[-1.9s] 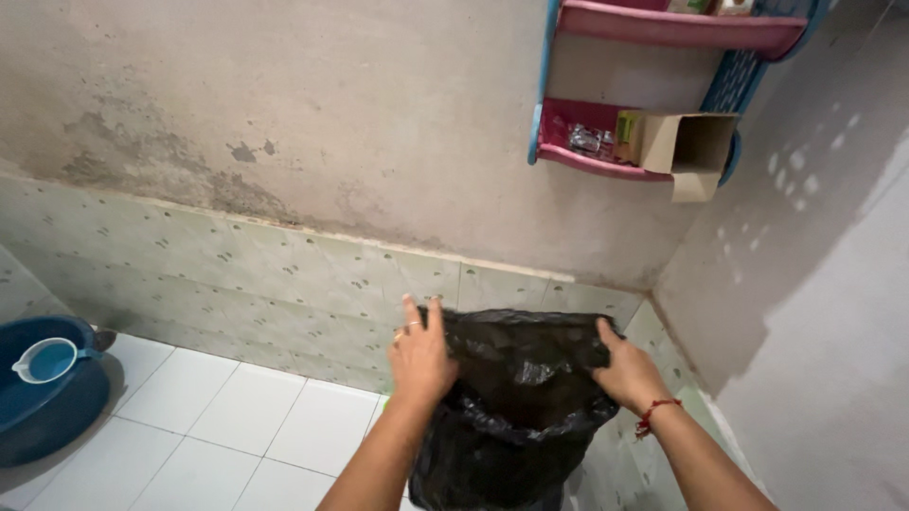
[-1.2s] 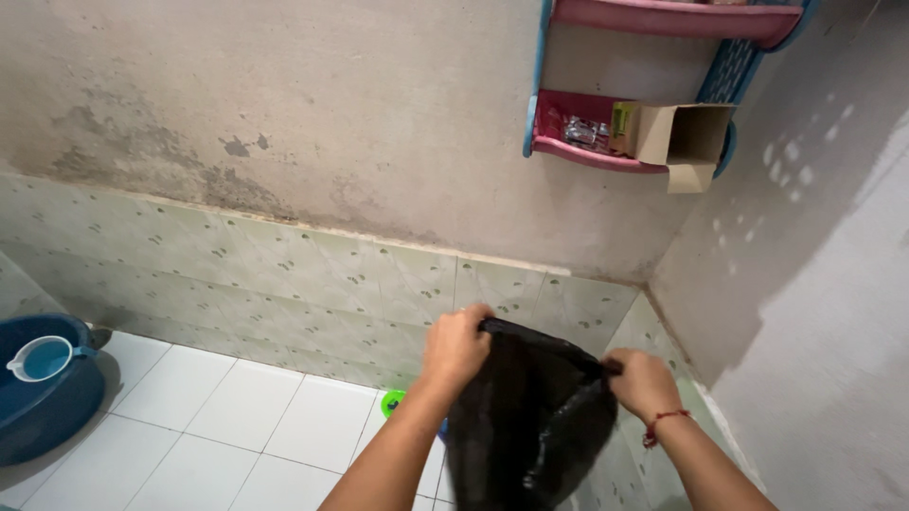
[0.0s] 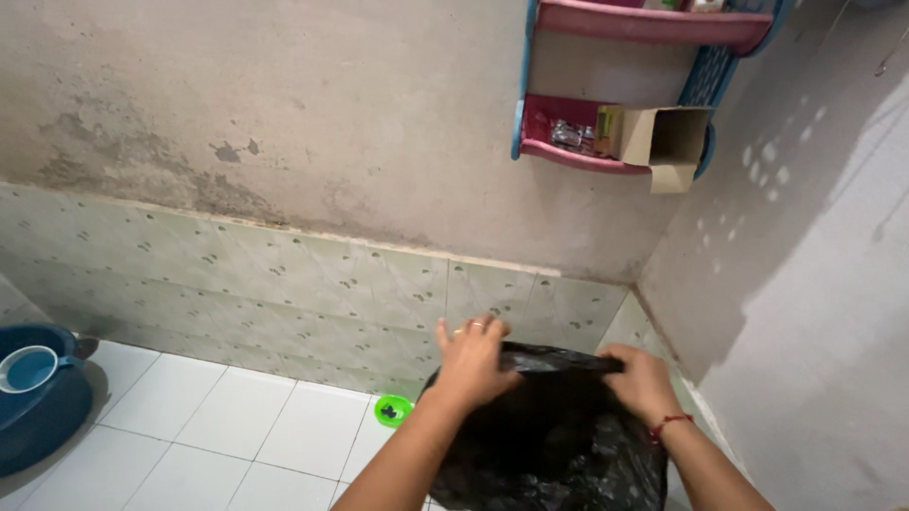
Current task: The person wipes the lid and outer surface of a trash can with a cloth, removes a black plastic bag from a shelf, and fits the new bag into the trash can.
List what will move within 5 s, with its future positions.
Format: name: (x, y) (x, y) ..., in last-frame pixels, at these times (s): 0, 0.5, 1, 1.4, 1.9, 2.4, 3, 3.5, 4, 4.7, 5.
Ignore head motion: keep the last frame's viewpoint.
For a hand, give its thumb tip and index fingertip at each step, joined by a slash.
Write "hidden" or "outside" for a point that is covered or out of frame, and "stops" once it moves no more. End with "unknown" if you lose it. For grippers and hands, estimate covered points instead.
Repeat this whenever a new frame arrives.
black plastic trash bag: (547, 433) (535, 440) (519, 459) (536, 469) (537, 454) (561, 474) (563, 464) (559, 479) (569, 490) (580, 469) (576, 453)
left hand: (514, 376)/(506, 330) (503, 367)/(507, 354) (521, 380)/(533, 361) (538, 395)/(538, 344) (513, 368)/(522, 353) (550, 408)/(551, 345) (507, 395)/(510, 381) (515, 418)/(543, 383) (531, 437)/(555, 416) (528, 419)/(536, 364) (511, 415)/(512, 355)
right hand: (601, 375)/(597, 359) (591, 381)/(594, 373) (573, 380)/(563, 363) (571, 393)/(565, 374) (603, 403)/(595, 389) (563, 377)/(552, 362) (604, 424)/(607, 415) (599, 400)/(601, 391) (600, 409)/(603, 395) (641, 482)/(655, 468) (643, 484)/(660, 465)

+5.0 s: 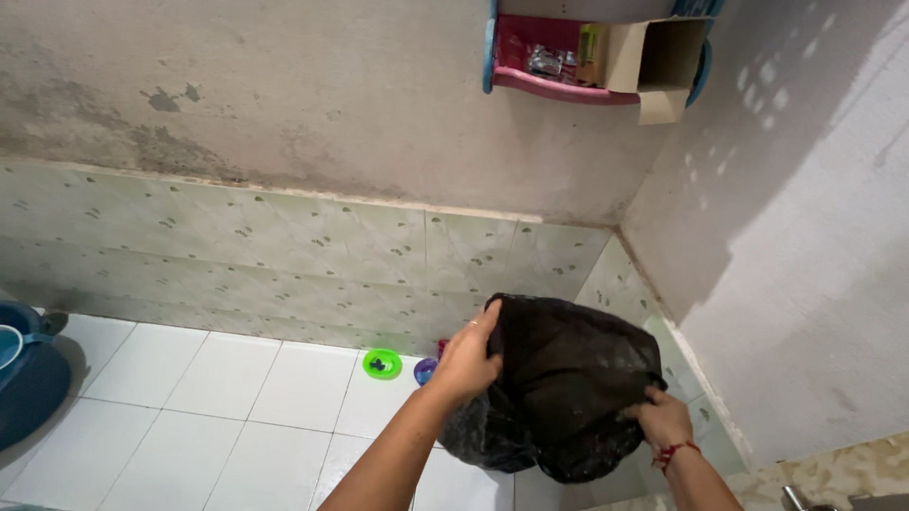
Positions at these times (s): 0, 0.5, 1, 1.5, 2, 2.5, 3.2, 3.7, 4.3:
black plastic trash bag: (561, 386) (568, 372) (554, 385) (536, 399) (540, 398) (536, 399) (528, 416) (524, 419) (513, 420)
left hand: (496, 358)/(495, 297) (484, 366)/(489, 304) (470, 388)/(478, 329) (458, 417)/(468, 359) (482, 429)/(494, 379) (489, 431)/(498, 394) (472, 442)/(484, 400) (468, 444)/(481, 409) (460, 437)/(470, 401)
right hand: (625, 409)/(642, 389) (629, 384)/(650, 362) (609, 401)/(630, 373) (586, 416)/(605, 384) (576, 418)/(592, 385) (564, 422)/(578, 391) (561, 436)/(575, 403) (557, 440)/(570, 410) (545, 438)/(560, 413)

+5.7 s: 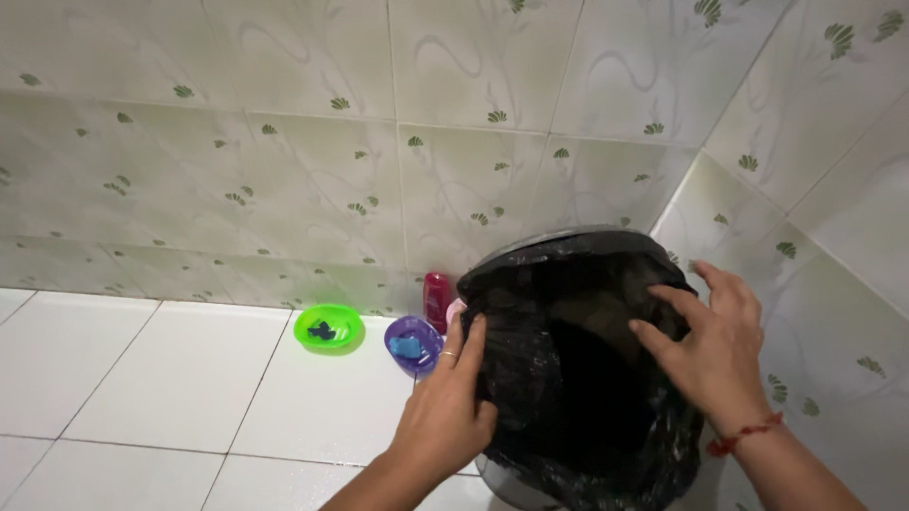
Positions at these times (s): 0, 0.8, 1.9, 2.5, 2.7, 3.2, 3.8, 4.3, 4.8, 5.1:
black plastic trash bag: (575, 376) (588, 388) (576, 387) (565, 383) (562, 374) (560, 388) (567, 381) (575, 378) (578, 396) (578, 390)
left hand: (479, 409)/(473, 315) (473, 410)/(467, 323) (480, 357)/(497, 343) (456, 321)/(481, 334) (455, 312)/(480, 325) (461, 337)/(470, 350) (518, 318)/(505, 313) (538, 443)/(525, 359) (546, 422)/(541, 401) (532, 429)/(514, 388)
right hand: (640, 327)/(658, 294) (541, 405)/(541, 332) (671, 315)/(663, 297) (675, 321)/(648, 326) (666, 321)/(646, 325) (657, 331)/(638, 338) (652, 294)/(663, 292) (594, 432)/(590, 357) (585, 433)/(556, 376) (587, 439)/(560, 377)

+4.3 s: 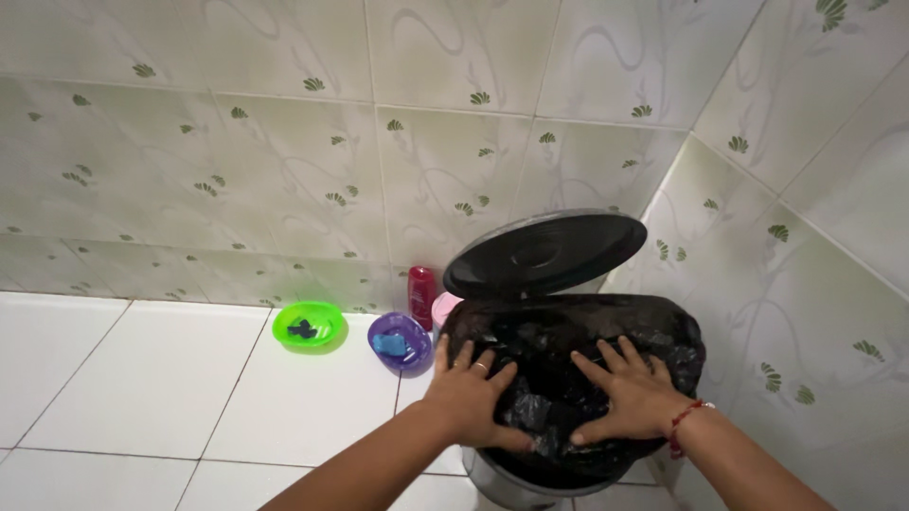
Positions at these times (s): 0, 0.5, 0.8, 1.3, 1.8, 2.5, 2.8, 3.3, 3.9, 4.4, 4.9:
black plastic trash bag: (561, 383) (564, 402) (564, 395) (571, 381) (572, 374) (557, 399) (551, 396) (553, 407) (555, 392) (549, 384) (541, 373)
left hand: (522, 451)/(509, 363) (531, 429)/(526, 407) (516, 436)/(498, 393) (490, 450)/(505, 434) (472, 449)/(471, 443) (449, 451)/(443, 442) (463, 425)/(448, 431) (487, 391)/(469, 389) (460, 336)/(471, 325) (441, 336)/(462, 323) (440, 331)/(459, 314)
right hand: (579, 438)/(576, 361) (571, 440)/(541, 381) (572, 446)/(546, 382) (565, 503)/(557, 452) (551, 483)/(554, 472) (649, 495)/(641, 470) (654, 459)/(659, 451) (628, 397)/(662, 397) (631, 350)/(625, 336) (634, 336)/(615, 333) (596, 316)/(584, 302)

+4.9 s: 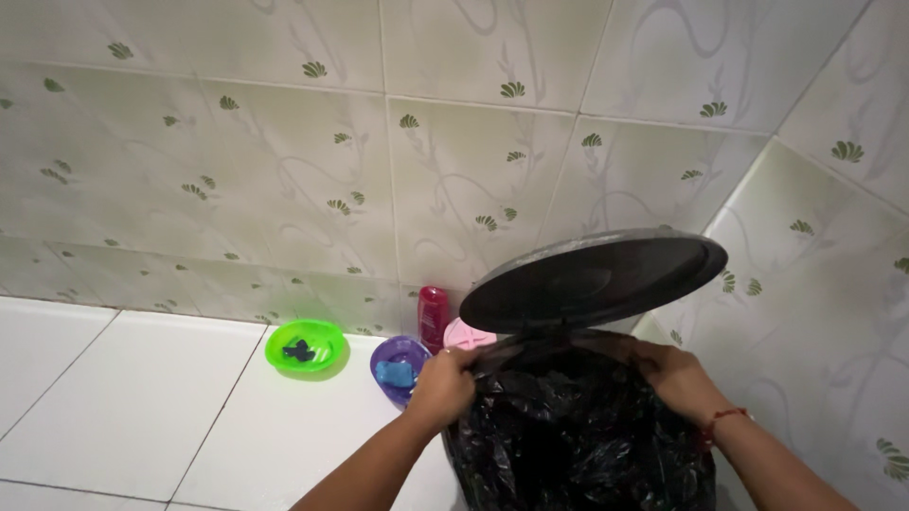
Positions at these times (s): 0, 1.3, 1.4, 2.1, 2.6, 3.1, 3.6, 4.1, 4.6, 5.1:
black plastic trash bag: (575, 426) (599, 461) (598, 460) (593, 447) (580, 452) (585, 436) (595, 466) (585, 468) (584, 458) (578, 453)
left hand: (462, 374)/(484, 353) (478, 440)/(494, 463) (474, 443)/(495, 469) (481, 492)/(471, 448) outside/(453, 473) (435, 446)/(438, 425) (527, 391)/(510, 346) (466, 378)/(501, 401) (470, 488)/(481, 499) outside
right hand: (638, 361)/(624, 343) (691, 431)/(667, 443) (699, 429)/(673, 438) (696, 499)/(681, 475) outside (701, 476)/(689, 474) (689, 371)/(674, 369) (715, 386)/(657, 393) (671, 459)/(638, 459) (654, 504)/(645, 508)

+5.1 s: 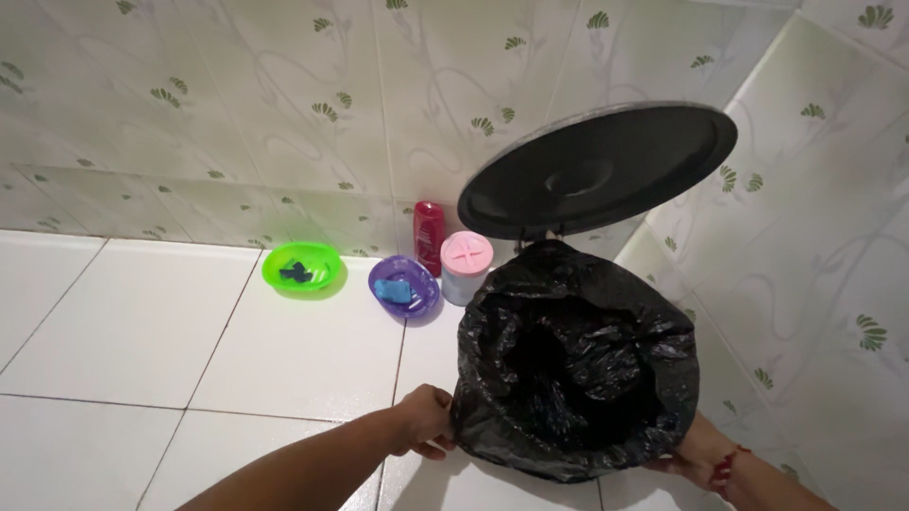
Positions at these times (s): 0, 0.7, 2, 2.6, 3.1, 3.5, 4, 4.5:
black plastic trash bag: (574, 363) (575, 367) (595, 349) (585, 348) (587, 353) (588, 345) (593, 342) (585, 353)
left hand: (453, 428)/(461, 422) (439, 315)/(444, 301) (529, 319)/(520, 260) (483, 271)/(507, 287) (509, 277)/(518, 282) (513, 265)/(517, 274) (510, 298)/(513, 307) (484, 325)/(501, 332)
right hand: (645, 408)/(637, 412) (705, 345)/(693, 351) (641, 277)/(629, 277) (640, 307)/(616, 309) (633, 298)/(613, 301) (619, 307)/(601, 312) (618, 308)/(601, 313) (654, 350)/(635, 356)

